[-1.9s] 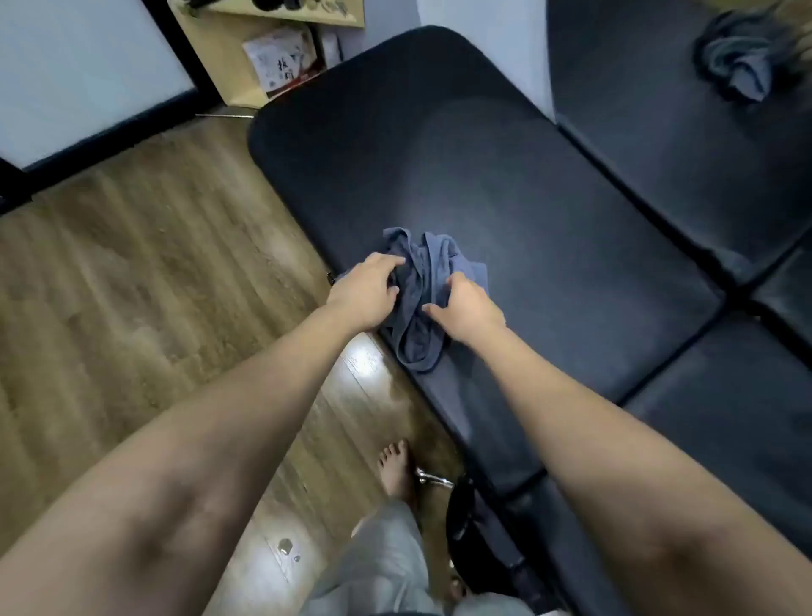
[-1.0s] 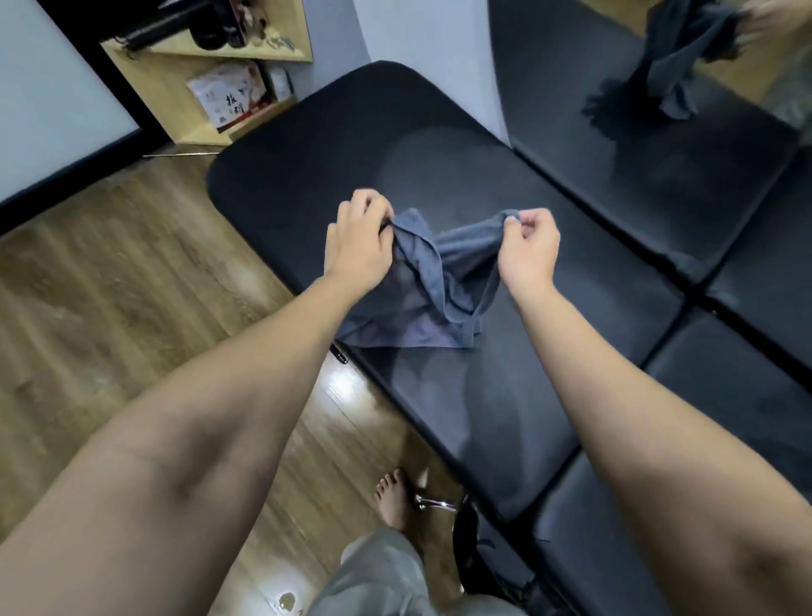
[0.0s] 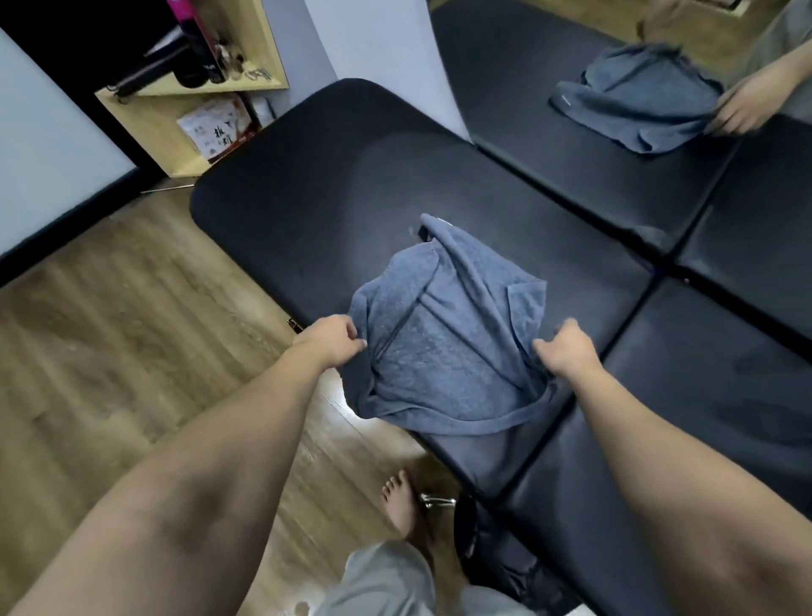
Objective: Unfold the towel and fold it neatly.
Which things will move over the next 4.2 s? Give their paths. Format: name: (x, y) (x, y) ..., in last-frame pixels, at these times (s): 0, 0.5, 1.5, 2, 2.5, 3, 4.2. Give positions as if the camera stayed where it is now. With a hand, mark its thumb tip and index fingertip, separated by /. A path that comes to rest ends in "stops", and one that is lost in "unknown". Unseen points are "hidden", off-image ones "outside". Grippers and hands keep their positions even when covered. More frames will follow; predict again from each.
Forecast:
blue-gray towel: (448, 337) (447, 333) (427, 330) (407, 333) (396, 342) (406, 349) (418, 358)
left hand: (365, 343)/(352, 345) (359, 301)/(356, 308) (303, 313)/(294, 316) (314, 291)/(322, 289) (360, 261)/(366, 257) (374, 246)/(379, 240) (403, 276)/(405, 271)
right hand: (535, 343)/(556, 339) (508, 311)/(533, 306) (537, 268)/(532, 280) (490, 266)/(487, 282) (402, 252)/(395, 257) (397, 265)/(390, 245) (402, 270)/(408, 279)

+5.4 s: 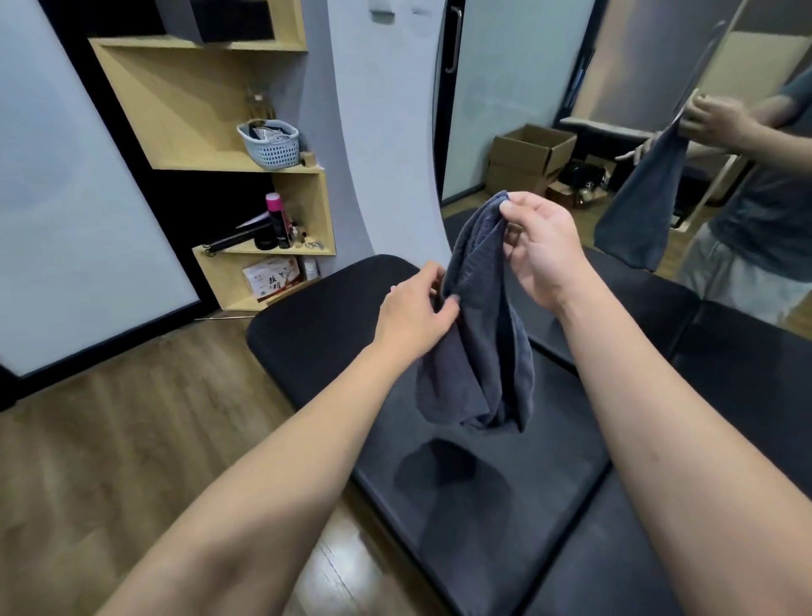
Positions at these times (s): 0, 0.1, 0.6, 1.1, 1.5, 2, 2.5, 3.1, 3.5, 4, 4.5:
blue-gray towel: (478, 324) (477, 335) (483, 349) (447, 370) (452, 362) (424, 308) (349, 296) (361, 282) (345, 313) (389, 263) (347, 365)
left hand: (458, 298)/(446, 289) (431, 303)/(435, 295) (392, 316)/(387, 293) (477, 273)/(470, 274) (453, 244)/(453, 246) (419, 184)/(421, 185) (256, 136)/(256, 140) (172, 215)/(177, 220) (198, 220)/(205, 221) (191, 206)/(193, 206) (243, 236)/(255, 244)
right hand: (500, 209)/(498, 207) (513, 212)/(509, 210) (518, 221)/(512, 222) (485, 267)/(485, 259) (453, 298)/(462, 295) (458, 367)/(455, 341) (435, 385)/(430, 362) (522, 229)/(531, 222) (511, 280)/(532, 270) (566, 176)/(555, 200) (475, 322)/(488, 336)

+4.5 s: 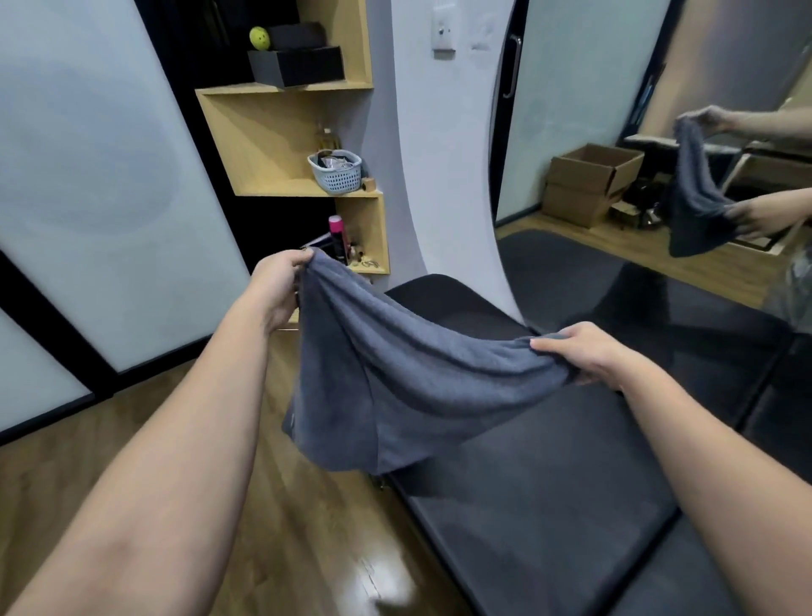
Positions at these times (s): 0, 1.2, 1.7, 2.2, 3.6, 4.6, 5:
blue-gray towel: (400, 378) (369, 349) (376, 355) (374, 381) (386, 330) (424, 320) (448, 319)
left hand: (314, 256)/(324, 263) (295, 199)/(296, 206) (290, 252)/(289, 255) (323, 257)/(330, 258) (317, 189)/(318, 186) (305, 215)/(310, 214) (350, 239)/(354, 237)
right hand: (528, 344)/(542, 359) (404, 403)/(411, 423) (490, 332)/(483, 333) (418, 269)/(411, 276) (443, 345)/(474, 338) (547, 231)/(556, 226) (566, 250)/(558, 248)

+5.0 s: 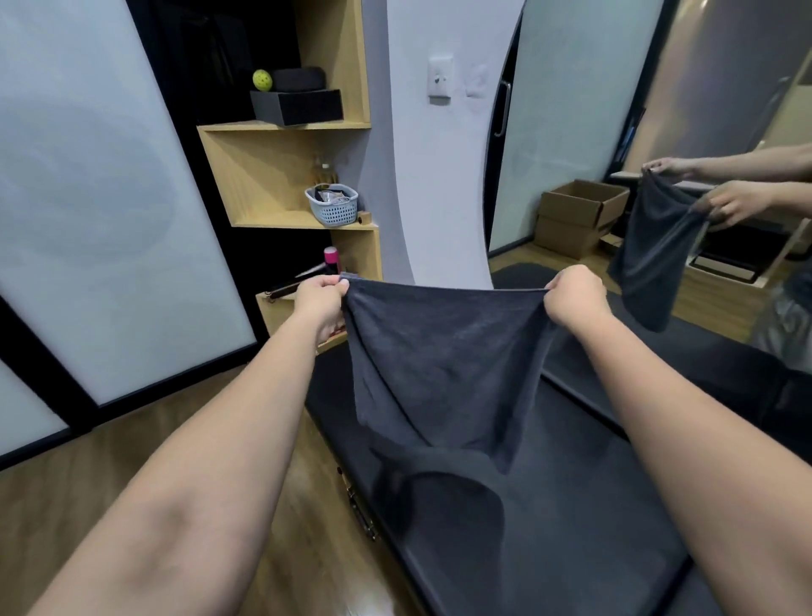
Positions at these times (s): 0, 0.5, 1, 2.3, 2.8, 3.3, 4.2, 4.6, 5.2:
blue-gray towel: (444, 363) (470, 408) (487, 573) (474, 338) (495, 536) (492, 542) (506, 531) (497, 539) (487, 528)
left hand: (345, 281)/(349, 279) (369, 393)/(369, 391) outside (358, 284)/(369, 271) outside (384, 603)/(389, 601) (480, 548)/(491, 540) (452, 495)/(446, 485) (412, 453)/(411, 454)
right hand: (562, 295)/(554, 292) (598, 401)/(587, 391) outside (600, 299)/(599, 293) outside outside (453, 472)/(487, 461) (536, 469)/(558, 468) (534, 452)/(542, 436)

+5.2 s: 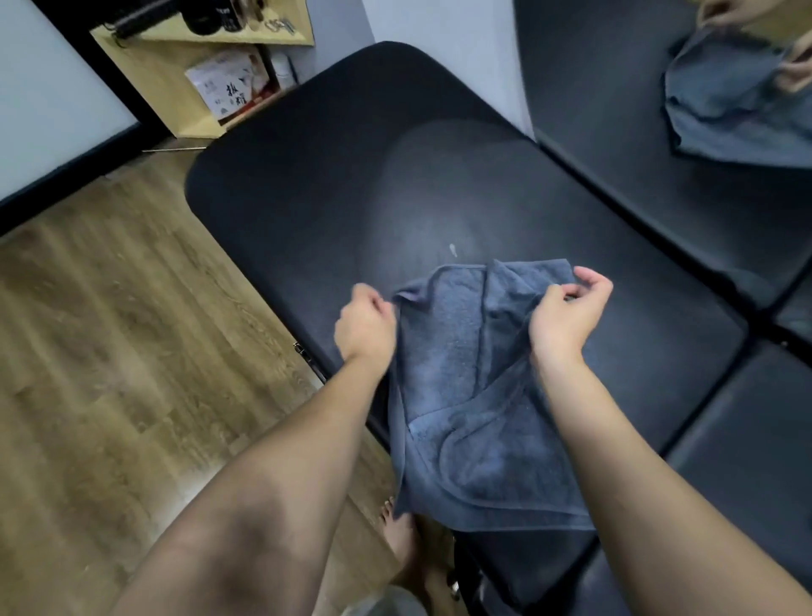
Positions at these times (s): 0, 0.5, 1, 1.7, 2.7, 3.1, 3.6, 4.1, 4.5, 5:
blue-gray towel: (485, 396) (495, 388) (496, 381) (491, 378) (494, 395) (495, 406) (518, 234) (518, 136) (537, 265) (602, 146)
left hand: (377, 301)/(376, 301) (397, 284)/(386, 284) (376, 265)/(376, 265) (361, 267)/(359, 272) (379, 293)/(362, 292) (372, 281)/(361, 288) (371, 118)/(358, 118) (327, 83)/(296, 73) outside (339, 169)/(320, 154)
right hand: (560, 296)/(576, 273) (431, 299)/(423, 289) (404, 276)/(399, 257) (359, 302)/(354, 278) (580, 273)/(561, 265) (603, 288)/(605, 286) (753, 81)/(761, 41) (809, 46)/(802, 41) outside outside

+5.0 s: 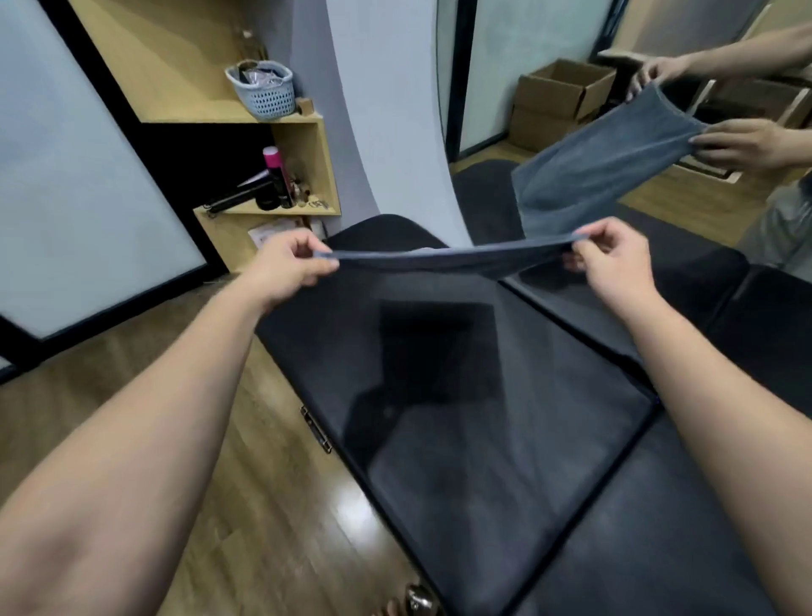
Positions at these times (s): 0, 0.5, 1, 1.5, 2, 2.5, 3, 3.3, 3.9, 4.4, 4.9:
blue-gray towel: (450, 260) (435, 446) (424, 383) (421, 386) (387, 371) (378, 384) (384, 153) (376, 288) hidden hidden hidden
left hand: (334, 271)/(326, 264) (338, 527)/(332, 515) (341, 344)/(331, 339) (363, 413)/(350, 423) (351, 387)/(370, 396) (360, 409)/(361, 407) (323, 138)/(348, 133) (227, 366)/(266, 374) unknown
right hand: (578, 243)/(577, 242) (572, 506)/(568, 505) (522, 339)/(525, 333) (499, 412)/(511, 417) (364, 403)/(359, 386) (411, 404)/(434, 409) (511, 174)/(477, 197) (524, 187)/(346, 202) unknown

